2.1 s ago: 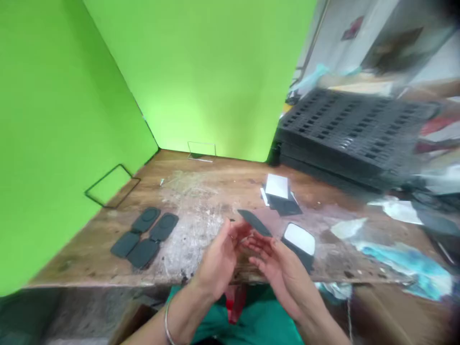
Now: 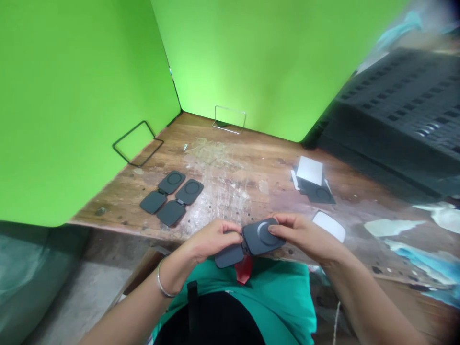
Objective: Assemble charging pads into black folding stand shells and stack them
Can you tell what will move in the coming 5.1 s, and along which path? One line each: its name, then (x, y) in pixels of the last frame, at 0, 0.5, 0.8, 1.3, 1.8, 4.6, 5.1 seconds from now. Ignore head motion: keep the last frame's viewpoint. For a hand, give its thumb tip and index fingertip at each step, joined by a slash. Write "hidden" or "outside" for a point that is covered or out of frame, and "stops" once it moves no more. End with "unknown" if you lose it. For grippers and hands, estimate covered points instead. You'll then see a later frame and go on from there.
black folding stand with ring coil: (247, 246) (248, 247) (249, 247) (250, 247) (248, 246) (161, 218) hidden
dark gray charging pad cover: (263, 236) (264, 237) (264, 237) (265, 237) (262, 235) (165, 207) hidden
left hand: (244, 242)/(247, 248) (247, 243)/(251, 249) (248, 242)/(251, 248) (249, 242)/(252, 248) (250, 238)/(250, 247) (162, 222)/(166, 213) unknown
right hand: (265, 228)/(265, 235) (267, 229)/(267, 237) (268, 231)/(268, 237) (269, 231)/(270, 238) (269, 229)/(272, 240) (168, 238)/(176, 231) (233, 227)/(232, 221)

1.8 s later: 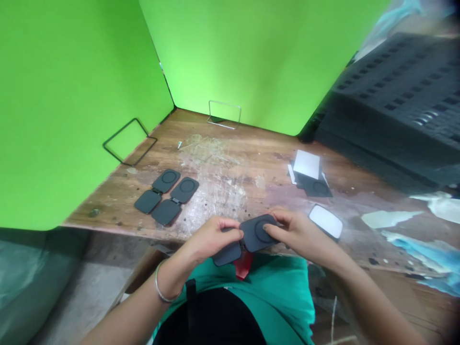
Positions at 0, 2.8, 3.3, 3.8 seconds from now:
black folding stand with ring coil: (244, 243) (154, 218) hidden hidden
dark gray charging pad cover: (258, 232) (158, 207) hidden hidden
left hand: (246, 235)/(246, 244) (155, 223)/(160, 213) unknown
right hand: (265, 225)/(268, 236) (162, 238)/(171, 230) (229, 225)/(229, 218) (252, 223)/(247, 215)

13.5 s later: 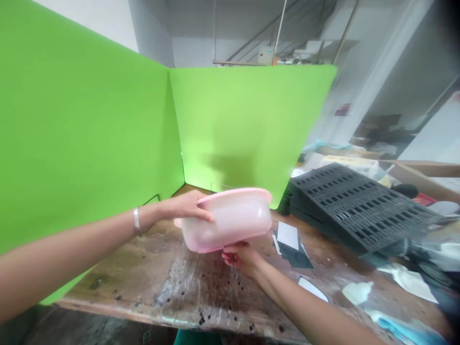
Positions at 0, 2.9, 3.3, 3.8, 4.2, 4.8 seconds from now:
left hand: (216, 222)/(215, 217) (257, 256)/(266, 244) (261, 252)/(264, 242) (253, 251)/(250, 235) (213, 269)/(210, 240) (237, 246)/(230, 226)

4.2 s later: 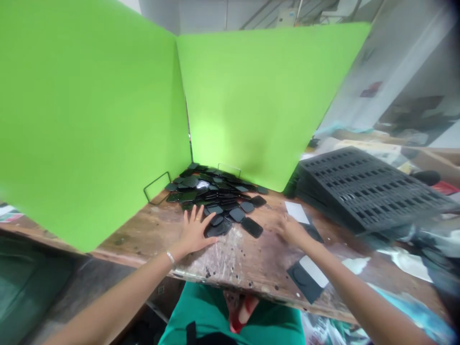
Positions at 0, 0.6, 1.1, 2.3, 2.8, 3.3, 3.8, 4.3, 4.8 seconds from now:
black folding stand shell: hidden hidden hidden (269, 230) (260, 228) (253, 228) (246, 230) (253, 234) (250, 237)
black folding stand shell: hidden hidden hidden (273, 194) (273, 194) (268, 194) (261, 245) (260, 255) (258, 257)
left hand: (217, 237)/(215, 213) (240, 220)/(234, 203) (239, 208)/(236, 195) (238, 249)/(240, 239) (240, 257)/(239, 247) (243, 253)/(242, 233) (243, 257)/(243, 237) (250, 250)/(249, 233) (252, 253)/(250, 235)
right hand: (277, 227)/(276, 217) (258, 216)/(258, 209) (258, 219)/(263, 207) (268, 255)/(267, 237) (305, 261)/(298, 253) (259, 200)/(265, 192) (261, 267)/(256, 249) (255, 248)/(250, 233) (254, 249)/(250, 235)

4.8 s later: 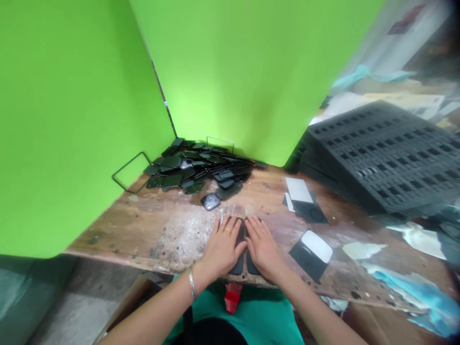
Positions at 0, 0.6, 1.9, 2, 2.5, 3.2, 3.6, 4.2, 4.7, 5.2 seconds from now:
black folding stand shell: (252, 247) (263, 238) stops
black folding stand shell: (218, 196) (220, 197) (253, 241) (254, 242) (273, 257) (296, 281) (288, 285) (279, 285) (281, 261) (284, 269)
blue and white cloth: (417, 297) (417, 297) hidden hidden (329, 278) (302, 233) (295, 236) (279, 238) (319, 238) (299, 256)
left hand: (246, 243)/(243, 222) (219, 207)/(217, 192) (254, 244)/(247, 231) (257, 248)/(248, 231) (279, 267)/(272, 243) (308, 294)/(302, 254) (300, 281)/(302, 251) (294, 272)/(292, 248) (287, 277)/(285, 246) (287, 282)/(287, 249)
right hand: (248, 237)/(244, 221) (273, 242)/(266, 231) unknown

